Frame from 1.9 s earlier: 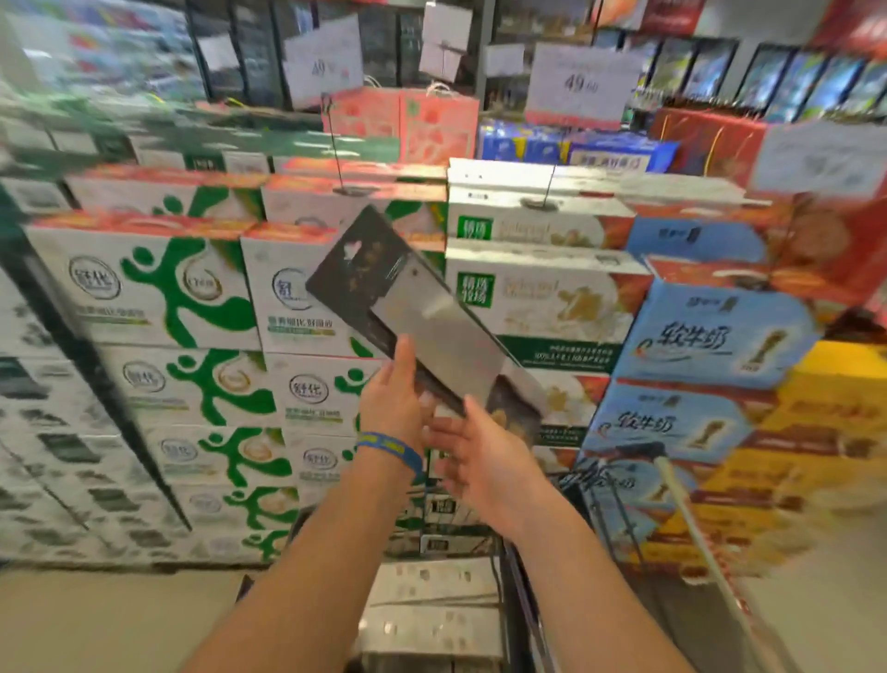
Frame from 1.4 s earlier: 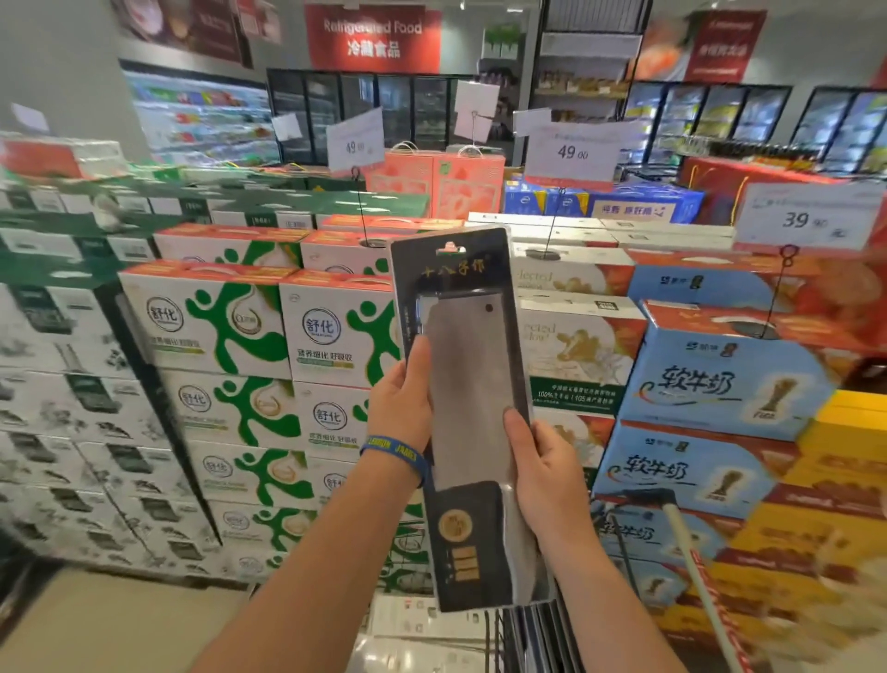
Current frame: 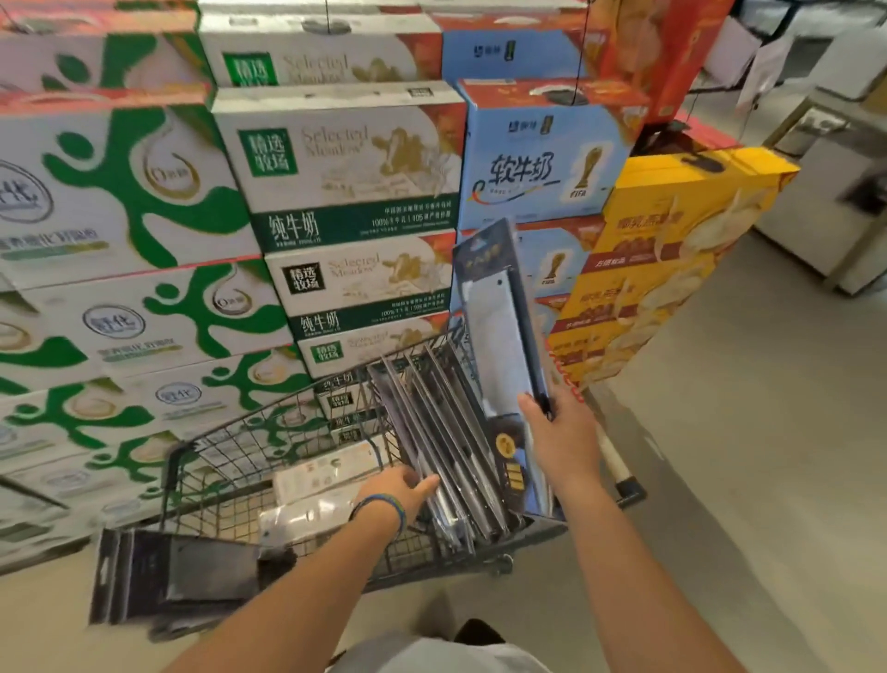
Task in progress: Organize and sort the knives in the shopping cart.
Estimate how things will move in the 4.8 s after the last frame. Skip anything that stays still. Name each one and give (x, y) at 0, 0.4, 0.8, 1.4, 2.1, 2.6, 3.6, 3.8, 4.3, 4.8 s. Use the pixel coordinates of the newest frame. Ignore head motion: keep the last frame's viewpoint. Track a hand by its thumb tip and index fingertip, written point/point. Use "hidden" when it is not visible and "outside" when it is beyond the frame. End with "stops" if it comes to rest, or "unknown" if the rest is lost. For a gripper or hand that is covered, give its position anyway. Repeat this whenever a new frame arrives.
black-packaged cleaver: (506, 368) (446, 393) (452, 425) (430, 414) hidden hidden hidden hidden hidden hidden
yellow-and-white packaged knife: (316, 515) (316, 515) (316, 515) (316, 515) (349, 501) (287, 455) (271, 484) (268, 481) (241, 493) (233, 503)
yellow-and-white packaged knife: (327, 472) (327, 472) (327, 472) (327, 472) (327, 472) (327, 472) (345, 476) (353, 479) (323, 484) (331, 508)
left hand: (437, 472)/(416, 489) (437, 472)/(414, 491) (429, 472)/(423, 489) (275, 522)/(284, 527) (294, 532)/(298, 533) (287, 516)/(291, 520) (277, 527)/(278, 532) (273, 507)/(278, 533) (256, 498)/(264, 523) (251, 501)/(271, 509)
right hand: (524, 395)/(531, 411) (462, 402)/(477, 396) (467, 422)/(497, 415) (282, 481)/(288, 490) (326, 517)/(324, 494) (285, 470)/(296, 468) (327, 517)/(310, 478) (330, 514)/(320, 490) (325, 454)/(325, 466) (345, 457)/(340, 464)

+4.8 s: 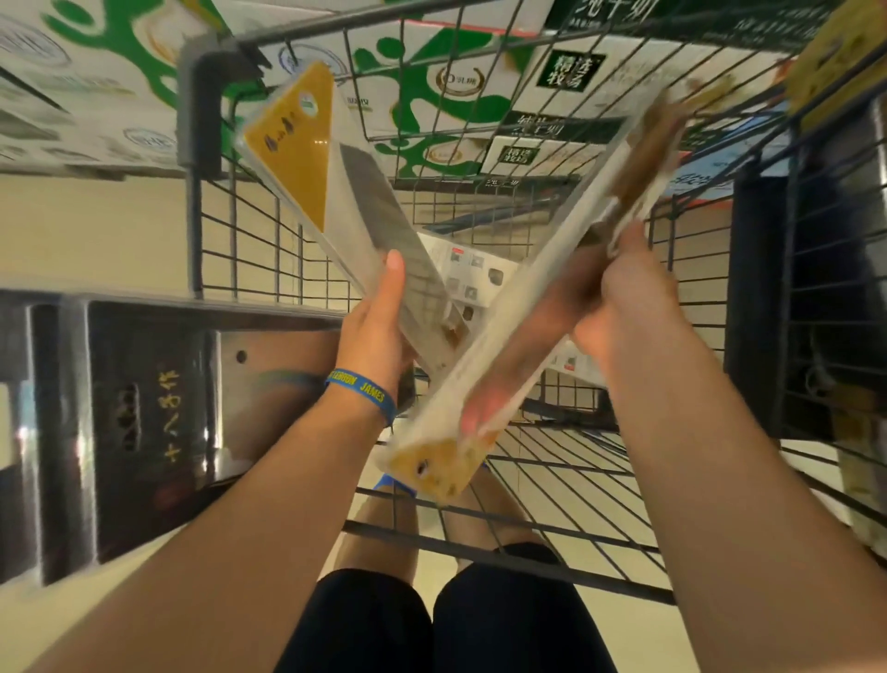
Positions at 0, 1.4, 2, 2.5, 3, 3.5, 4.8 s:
yellow-and-white packaged knife: (358, 229) (356, 243) (350, 252) (325, 258) (410, 233) (361, 237) (283, 247)
yellow-and-white packaged knife: (534, 305) (386, 243) (376, 240) (356, 239) (445, 227) (413, 231) (323, 254)
yellow-and-white packaged knife: (485, 284) (534, 278) (508, 266) (547, 364) (467, 353) (483, 263) (360, 263)
yellow-and-white packaged knife: hidden (501, 339) (501, 339) (501, 339) (501, 339) hidden (522, 310)
left hand: (403, 246)/(426, 267) (431, 307)/(418, 309) (427, 311)/(417, 317) (422, 303)/(409, 310) (414, 336)/(430, 347) (468, 317)/(468, 331) (411, 307)/(393, 353)
right hand: (614, 220)/(590, 230) (515, 307)/(509, 256) (499, 262)/(517, 289) (513, 249)/(501, 301) (475, 330)/(463, 360) (532, 225)/(502, 286) (518, 331)/(530, 302)

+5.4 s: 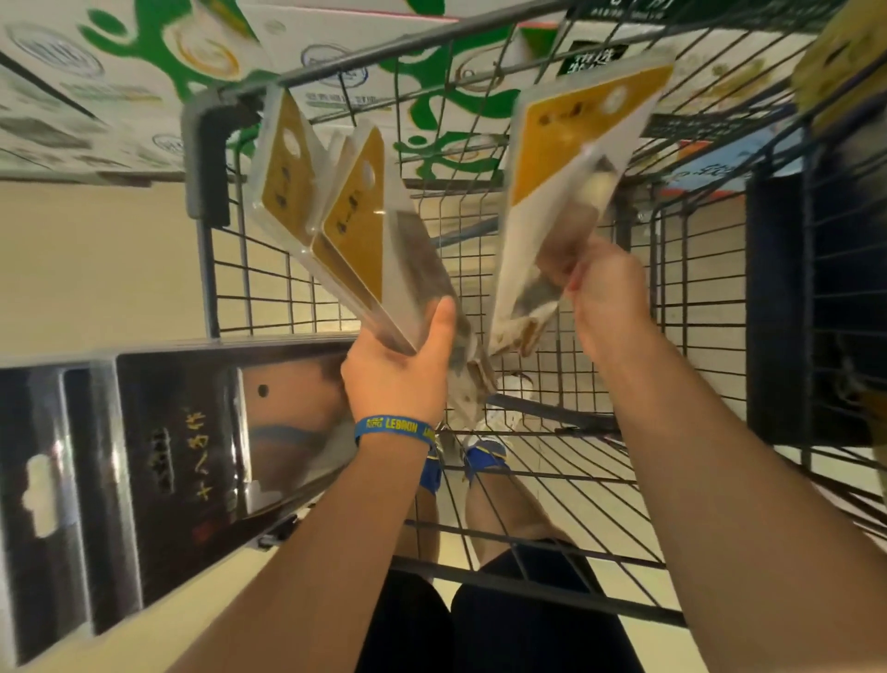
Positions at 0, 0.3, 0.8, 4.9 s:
yellow-and-white packaged knife: (326, 243) (404, 169) (293, 178) (300, 198)
yellow-and-white packaged knife: (358, 250) (436, 176) (340, 192) (328, 209)
yellow-and-white packaged knife: (395, 264) (465, 205) (392, 198) (354, 217)
yellow-and-white packaged knife: (561, 208) (500, 212) (582, 196) (381, 224)
left hand: (447, 296)/(429, 310) (507, 274)/(485, 274) (438, 247)/(427, 292) (369, 266)/(405, 283)
right hand: (570, 278)/(552, 241) (523, 209)/(505, 213) (565, 193)/(561, 203) (456, 270)/(433, 284)

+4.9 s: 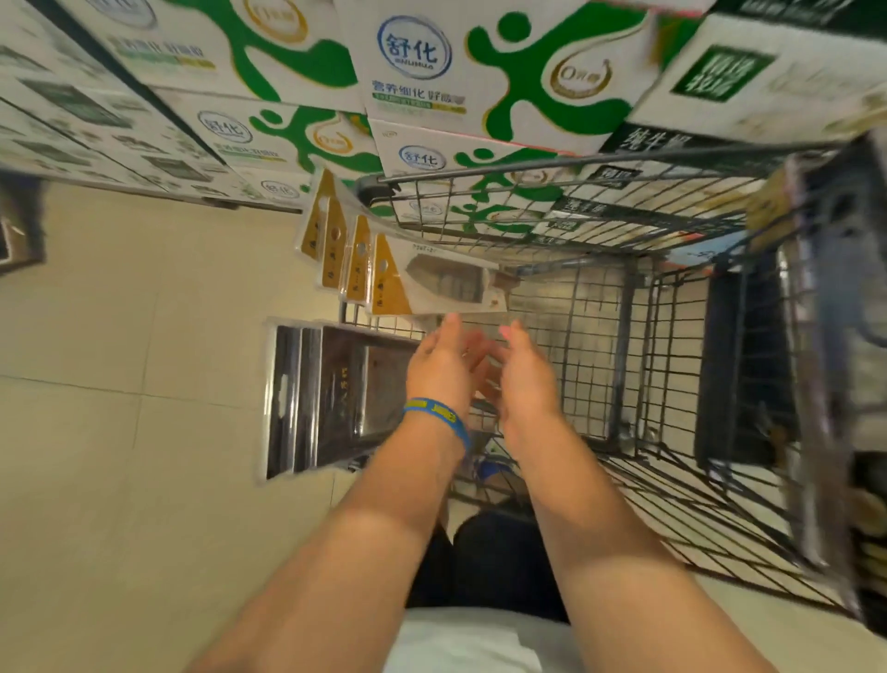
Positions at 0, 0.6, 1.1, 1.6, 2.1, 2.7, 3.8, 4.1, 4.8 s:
black-packaged cleaver: (859, 347) (859, 347) outside outside outside stops
bunch of dark-packaged cleavers: hidden (821, 394) (821, 394) (821, 394) (826, 397) (798, 389) outside outside hidden
left hand: (459, 321)/(478, 332) (668, 376)/(694, 419) (833, 458)/(800, 475) (808, 456)/(795, 449) (828, 463)/(811, 467) (822, 449)/(805, 468) unknown
right hand: (509, 326)/(490, 333) outside/(849, 409) outside outside (876, 344)/outside (848, 245)/(856, 249) unknown

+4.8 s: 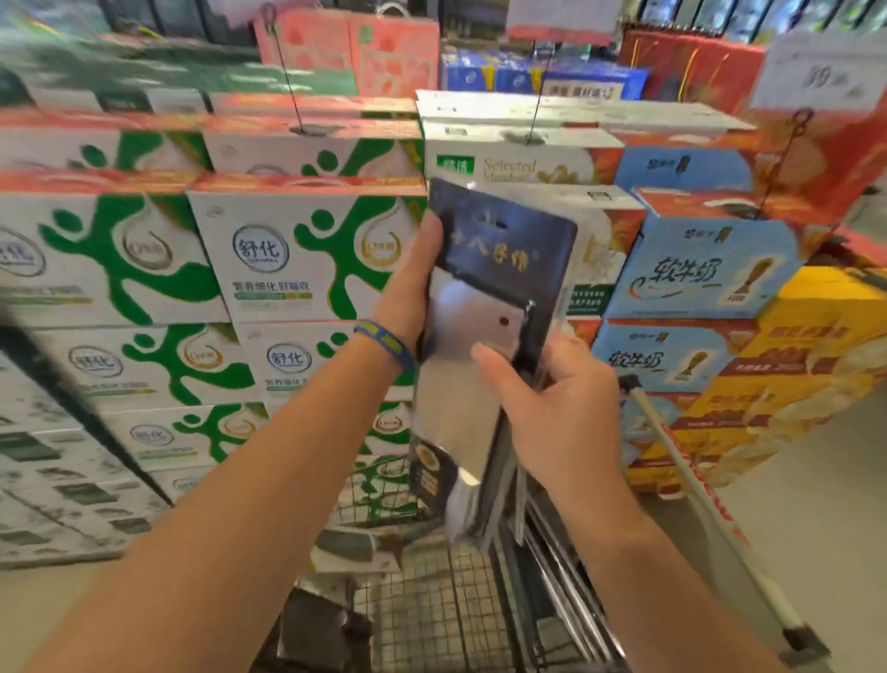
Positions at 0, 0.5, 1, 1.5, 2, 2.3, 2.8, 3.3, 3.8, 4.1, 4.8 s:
bunch of dark-packaged cleavers: (478, 361) (394, 451) (413, 539) (418, 527) (400, 632) (390, 626) (405, 639) (424, 633) (422, 640) stops
bunch of yellow, pink and black cleaver packs: (561, 576) (561, 576) (561, 576) (561, 576) (561, 576) (561, 576) (561, 576) (561, 576) (561, 576) (563, 547) (569, 549)
left hand: (434, 215)/(476, 238) (350, 368)/(376, 365) (374, 458)/(405, 475) (400, 453)/(431, 466) (426, 596)/(426, 576) (415, 597)/(408, 571) (401, 614)/(409, 593) (413, 616)/(406, 581) (401, 628)/(383, 596) (405, 625)/(391, 595) (402, 628)/(392, 601)
right hand: (478, 348)/(494, 360) (400, 463)/(430, 423) (401, 550)/(428, 551) (408, 560)/(419, 581) outside/(419, 637) outside/(395, 610) (425, 629)/(428, 611) (509, 533)/(504, 551) (512, 540)/(536, 489) (513, 529)/(535, 494) (519, 494)/(540, 509)

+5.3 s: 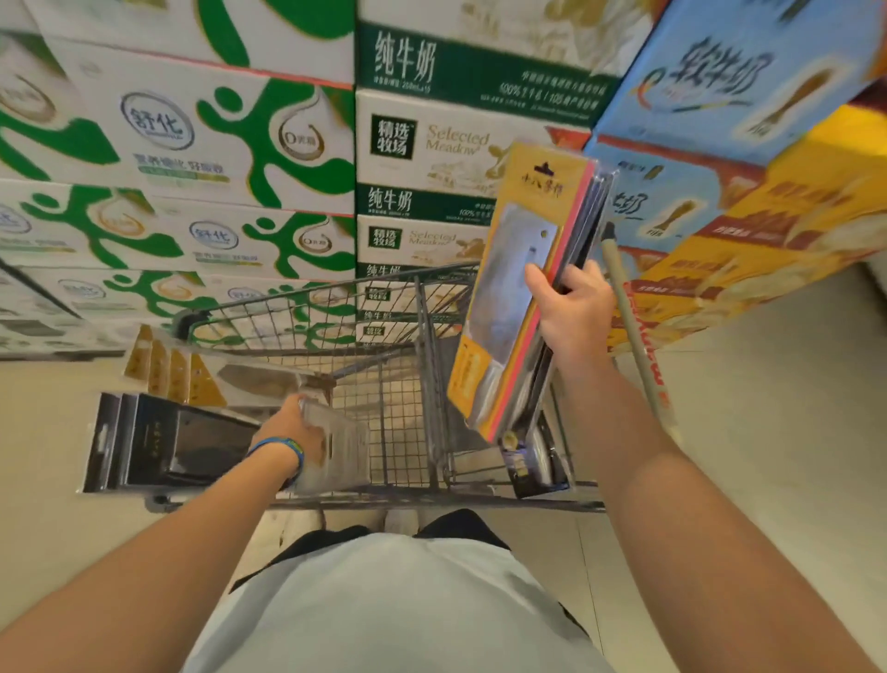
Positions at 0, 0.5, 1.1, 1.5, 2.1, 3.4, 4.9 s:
black-packaged cleaver: (534, 430) (534, 430) (534, 430) (534, 430) (534, 430) (534, 430) (498, 371)
bunch of dark-packaged cleavers: (330, 447) (325, 448) (286, 433) (296, 425) (332, 445) (348, 453) (354, 436)
bunch of yellow, pink and black cleaver packs: (527, 291) (561, 126) (307, 361) (334, 367) (375, 436) (378, 444) (377, 428)
left hand: (313, 426)/(302, 398) (314, 428)/(308, 404) (282, 416)/(272, 387) (292, 412)/(290, 389) (361, 421)/(357, 398) (368, 437)/(360, 403) (350, 408)/(348, 391)
right hand: (533, 269)/(547, 307) (559, 104)/(571, 192) (301, 349)/(313, 345) (314, 420)/(329, 402) (352, 486)/(375, 472) (375, 425)/(382, 397) (492, 358)/(516, 340)

